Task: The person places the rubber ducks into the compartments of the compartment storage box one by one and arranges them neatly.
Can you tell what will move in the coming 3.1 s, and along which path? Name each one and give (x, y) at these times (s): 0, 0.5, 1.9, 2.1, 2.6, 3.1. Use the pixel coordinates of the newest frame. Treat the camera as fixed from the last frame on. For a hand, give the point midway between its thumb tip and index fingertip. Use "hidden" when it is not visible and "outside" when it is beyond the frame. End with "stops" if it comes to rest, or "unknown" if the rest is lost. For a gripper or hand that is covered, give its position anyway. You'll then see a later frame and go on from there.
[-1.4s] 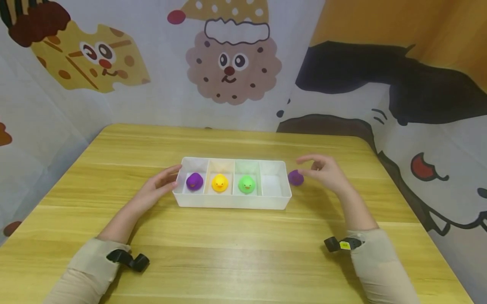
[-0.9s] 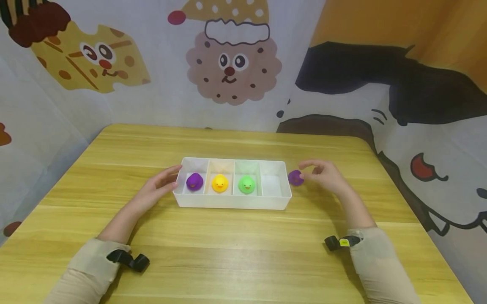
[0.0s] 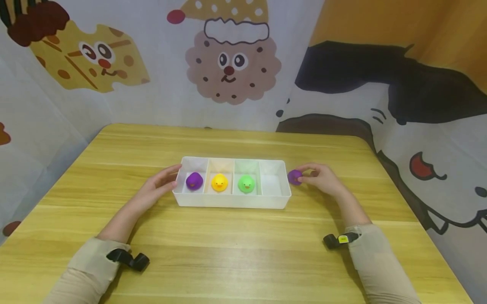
purple rubber duck: (295, 177) (298, 171) (278, 175) (276, 176) (272, 180) (271, 182)
right hand: (299, 175) (302, 169) (282, 174) (281, 175) (276, 180) (273, 182)

